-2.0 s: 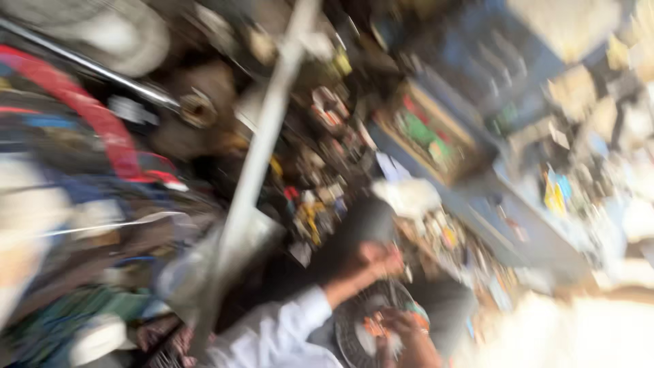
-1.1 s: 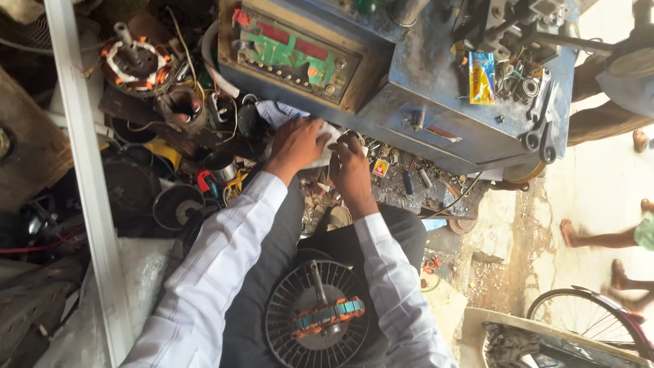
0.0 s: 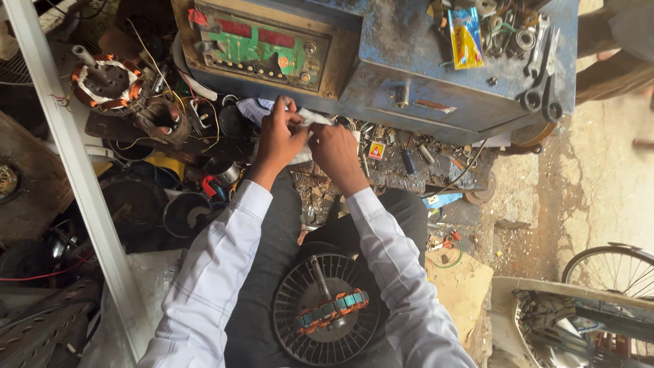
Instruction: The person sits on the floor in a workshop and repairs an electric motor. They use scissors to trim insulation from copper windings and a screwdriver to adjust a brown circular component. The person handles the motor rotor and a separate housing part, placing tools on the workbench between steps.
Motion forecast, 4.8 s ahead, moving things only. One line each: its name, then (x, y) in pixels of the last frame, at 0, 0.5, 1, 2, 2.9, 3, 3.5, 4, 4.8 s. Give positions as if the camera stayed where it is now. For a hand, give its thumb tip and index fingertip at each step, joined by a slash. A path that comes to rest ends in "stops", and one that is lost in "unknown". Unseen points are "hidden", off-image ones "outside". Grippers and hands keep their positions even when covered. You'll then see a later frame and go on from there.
grey-handled scissors: (543, 84) (543, 84) (543, 84) (543, 84) (543, 84) (543, 84) (543, 84) (510, 99) outside
white plastic bag: (309, 135) (298, 137) (300, 133) (284, 138) stops
small white insulation paper piece: hidden hidden hidden (392, 277) (343, 322) stops
left hand: (314, 118)/(298, 99) (300, 117)/(291, 102) (301, 112)/(290, 101) (252, 234)/(245, 225) (351, 360)/(340, 353) (341, 360)/(332, 356) (309, 330)/(312, 327) (307, 330)/(305, 320) (325, 357)/(323, 347)
right hand: (306, 135)/(307, 128) (301, 131)/(296, 128) (304, 119)/(306, 116) (402, 276)/(407, 270) (350, 352)/(344, 350) (355, 348)/(349, 342) (431, 155)/(432, 146) (497, 111)/(525, 76) outside

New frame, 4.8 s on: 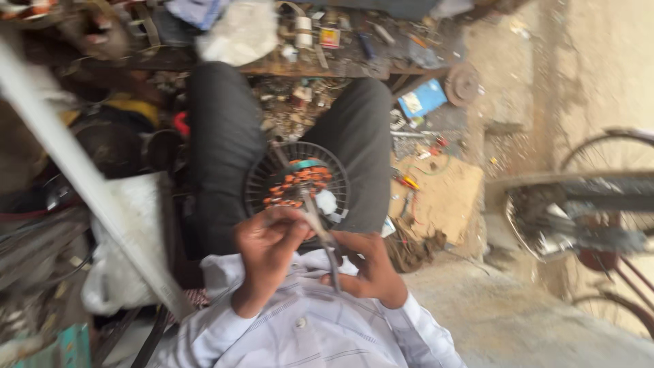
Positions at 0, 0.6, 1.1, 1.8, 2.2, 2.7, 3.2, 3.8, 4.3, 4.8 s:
grey-handled scissors: (322, 235) (323, 246) (335, 245) (325, 242) (318, 255) (311, 259) (332, 251) (336, 192) stops
thin insulation strip: hidden (290, 227) (317, 225) (305, 219) (298, 226) (292, 227) hidden hidden (303, 228) (299, 232)
left hand: (302, 223)/(300, 215) (293, 230)/(288, 222) (316, 227)/(314, 222) (304, 226)/(303, 218) (296, 229)/(291, 224) (296, 235)/(291, 232) (288, 231)/(285, 228) (279, 234)/(279, 227) (297, 234)/(294, 224) (297, 238)/(293, 226)
right hand: (323, 280)/(325, 233) (326, 295)/(320, 247) (329, 290)/(330, 236) (325, 279)/(329, 248) (312, 296)/(317, 252) (309, 298)/(312, 256) (329, 269)/(336, 252) (342, 212)/(351, 203) (311, 235)/(309, 227) (307, 235)/(306, 232)

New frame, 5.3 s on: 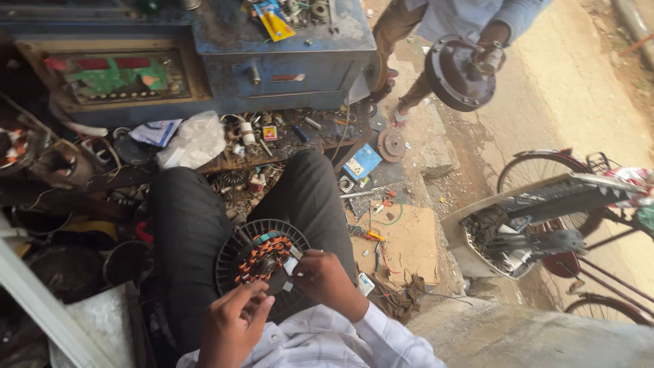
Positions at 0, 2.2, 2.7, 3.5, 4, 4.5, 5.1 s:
copper-wound stator with shaft: (264, 258) (231, 7) (232, 21) stops
maroon round fan motor: (460, 73) (381, 220) (354, 235) (255, 274) (260, 273) stops
left hand: (271, 300)/(266, 285) outside (242, 118)/(231, 116) (231, 241)/(240, 227) (240, 240)/(244, 225) (254, 286)/(265, 268) (277, 269)/(254, 274)
right hand: (294, 277)/(296, 273) (399, 235)/(378, 228) (390, 237)/(366, 229) (299, 258)/(294, 253) (304, 261)/(302, 243) (289, 304)/(285, 291) (304, 132)/(304, 114)

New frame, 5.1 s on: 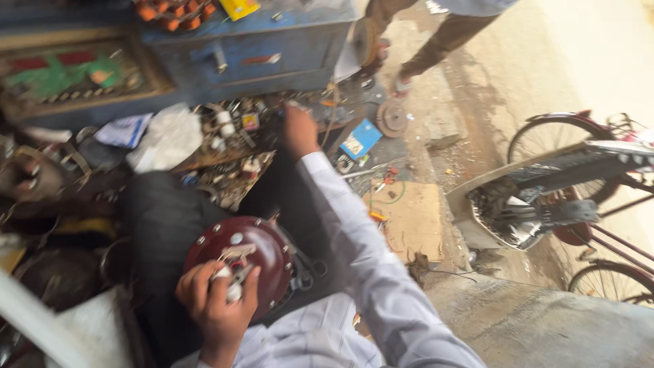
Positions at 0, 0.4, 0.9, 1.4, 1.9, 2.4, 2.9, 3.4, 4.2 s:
maroon round fan motor: (237, 268) (239, 271) (242, 271) (248, 267) (248, 257) (241, 286) (261, 297) (253, 301) (230, 315)
yellow screwdriver: hidden hidden outside (377, 137) (299, 261) (294, 239) (308, 266) (327, 313) (291, 364)
left hand: (257, 268)/(232, 275) (258, 271)/(236, 277) (250, 284)/(245, 275) (264, 306)/(235, 247) (253, 298)/(224, 270) (229, 308)/(188, 276) outside/(231, 309) (281, 358)/(221, 315) (251, 350)/(210, 322)
right hand: (283, 112)/(281, 91) (332, 85)/(346, 68) (441, 16)/outside (431, 103)/(425, 100) (318, 282)/(311, 279) (330, 269)/(311, 269) (343, 286)/(327, 278) (344, 330)/(335, 324) (311, 337)/(304, 328)

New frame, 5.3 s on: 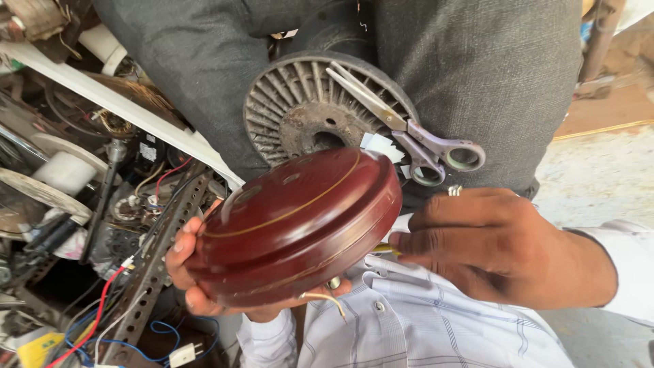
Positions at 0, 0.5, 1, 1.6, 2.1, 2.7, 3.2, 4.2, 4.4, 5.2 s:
maroon round fan motor: (292, 227) (299, 216) (308, 205) (313, 199) (319, 199) (318, 200) (321, 199) (319, 195) (309, 192) (312, 183)
yellow screwdriver: (386, 248) (417, 239) (456, 215) (462, 214) (482, 216) (414, 249) (430, 255) (426, 224) (484, 185) (358, 237)
left hand: (356, 268)/(244, 302) (355, 290)/(202, 282) (366, 283)/(223, 262) (374, 274)/(232, 256) (382, 268)/(237, 259) (388, 272)/(242, 262) (389, 274)/(246, 262) (387, 260)/(242, 251) (381, 262)/(231, 245) (346, 278)/(236, 228)
right hand: (424, 263)/(404, 251) (426, 257)/(422, 237) (448, 237)/(450, 209) (460, 216)/(451, 192) (465, 231)/(463, 206) (441, 267)/(416, 258) (467, 286)/(416, 267) (472, 250)/(442, 239) (484, 206)/(491, 173) (366, 251)/(346, 224)

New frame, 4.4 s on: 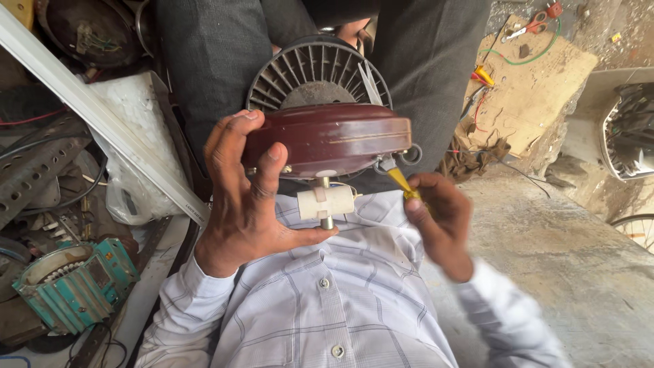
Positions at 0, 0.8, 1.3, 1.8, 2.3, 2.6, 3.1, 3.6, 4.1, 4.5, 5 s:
maroon round fan motor: (327, 140) (329, 135) (322, 133) (321, 133) (322, 135) (326, 123) (326, 135) (328, 150) (324, 162) (321, 152) (322, 149)
yellow screwdriver: (403, 184) (336, 196) (401, 198) (386, 209) (379, 223) (374, 191) (433, 209) (411, 207) (399, 205) (390, 204) (360, 201)
left hand: (339, 229)/(280, 151) (327, 226)/(281, 141) (330, 228)/(275, 141) (324, 229)/(269, 141) (328, 220)/(268, 145) (337, 205)/(273, 123) (351, 219)/(289, 143) (348, 251)/(284, 171) (340, 249)/(272, 181) (341, 244)/(268, 171) (341, 243)/(271, 169)
right hand: (403, 196)/(406, 177) (332, 215)/(338, 179) (363, 220)/(387, 187) (330, 220)/(363, 231) (329, 225)/(365, 235) (329, 196)/(360, 207) (451, 215)/(452, 202) (411, 214)/(411, 194) (399, 216)/(399, 192) (428, 242)/(382, 201) (418, 251)/(377, 214)

